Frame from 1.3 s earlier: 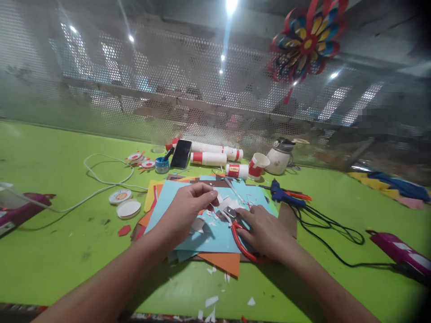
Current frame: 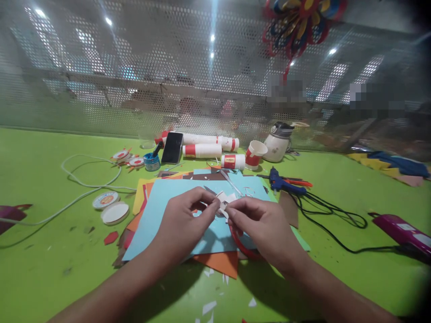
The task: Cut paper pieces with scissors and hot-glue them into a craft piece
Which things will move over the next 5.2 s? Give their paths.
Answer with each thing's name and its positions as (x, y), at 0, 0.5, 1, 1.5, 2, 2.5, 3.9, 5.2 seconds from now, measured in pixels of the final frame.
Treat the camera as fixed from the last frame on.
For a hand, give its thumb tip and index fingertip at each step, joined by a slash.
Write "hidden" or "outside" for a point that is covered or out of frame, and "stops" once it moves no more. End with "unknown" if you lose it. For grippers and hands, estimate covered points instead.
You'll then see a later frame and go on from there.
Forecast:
small white paper piece: (224, 206) (225, 208) (226, 209) (229, 214) (228, 214) (228, 216) (230, 221) (230, 221)
left hand: (219, 205)/(219, 209) (224, 208)/(220, 211) (225, 207)/(224, 213) (228, 212)/(228, 218) (226, 212)/(223, 219) (227, 215)/(224, 220) (229, 219)/(224, 225) (229, 219)/(224, 225)
right hand: (226, 209)/(225, 217) (229, 211)/(229, 217) (230, 209)/(232, 215) (232, 213)/(235, 218) (234, 213)/(234, 219) (234, 217)/(234, 222) (235, 225)/(235, 228) (235, 225)/(238, 229)

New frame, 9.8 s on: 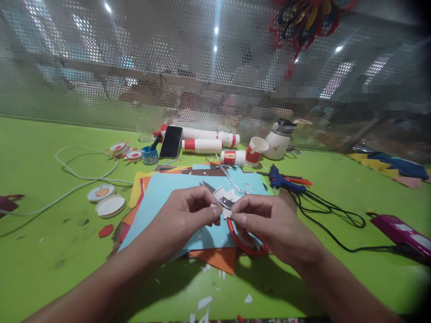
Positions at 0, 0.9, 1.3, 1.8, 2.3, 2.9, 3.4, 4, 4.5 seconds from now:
small white paper piece: (226, 214) (227, 212) (226, 211) (226, 210) (226, 213) (227, 213) (225, 212) (224, 203) (208, 188)
left hand: (225, 209)/(220, 216) (226, 209)/(219, 216) (226, 209)/(219, 216) (226, 207)/(220, 216) (225, 209)/(221, 216) (225, 210)/(221, 216) (228, 211)/(221, 217) (224, 196)/(222, 206) (212, 184)/(209, 194)
right hand: (232, 218)/(234, 225) (231, 215)/(232, 221) (232, 217)/(235, 222) (232, 214)/(234, 219) (235, 218)/(238, 221) (234, 216)/(234, 219) (228, 212)/(234, 225) (228, 205)/(229, 219) (247, 224)/(239, 220)

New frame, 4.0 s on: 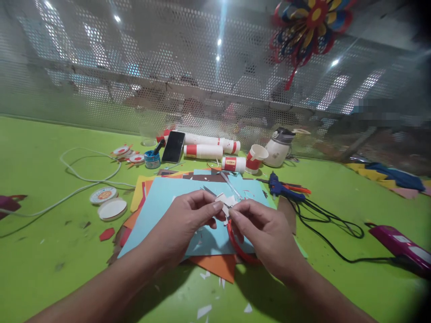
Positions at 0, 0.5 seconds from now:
small white paper piece: (226, 209) (211, 194)
left hand: (225, 202)/(223, 212) (215, 190)/(212, 200)
right hand: (230, 212)/(230, 225) (246, 231)/(239, 226)

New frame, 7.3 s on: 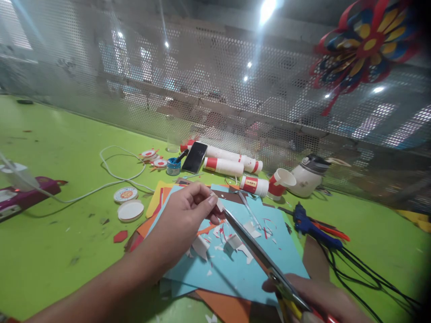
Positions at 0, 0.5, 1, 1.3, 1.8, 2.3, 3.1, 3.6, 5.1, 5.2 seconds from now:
red-handled scissors: hidden hidden (277, 268) (247, 263) (257, 281) stops
small white paper piece: (220, 205) (219, 203) (224, 206) (235, 221) (251, 247) (249, 249) (249, 245) (250, 250) stops
left hand: (219, 197)/(217, 206) (218, 194)/(215, 203) (224, 198)/(221, 210) (235, 211)/(233, 224) (248, 241)/(248, 252) (247, 241)/(247, 249) (249, 237)/(245, 249) (249, 235)/(244, 249) (250, 243)/(242, 255) (250, 243)/(243, 255)

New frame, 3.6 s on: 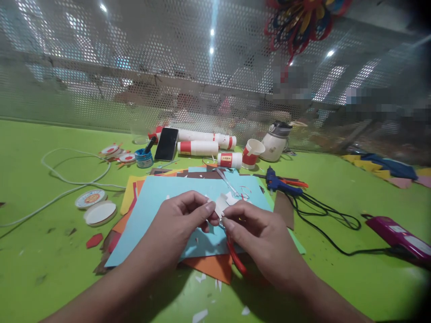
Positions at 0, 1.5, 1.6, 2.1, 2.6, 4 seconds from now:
right hand: (224, 221)/(219, 224) (224, 222)/(222, 231) stops

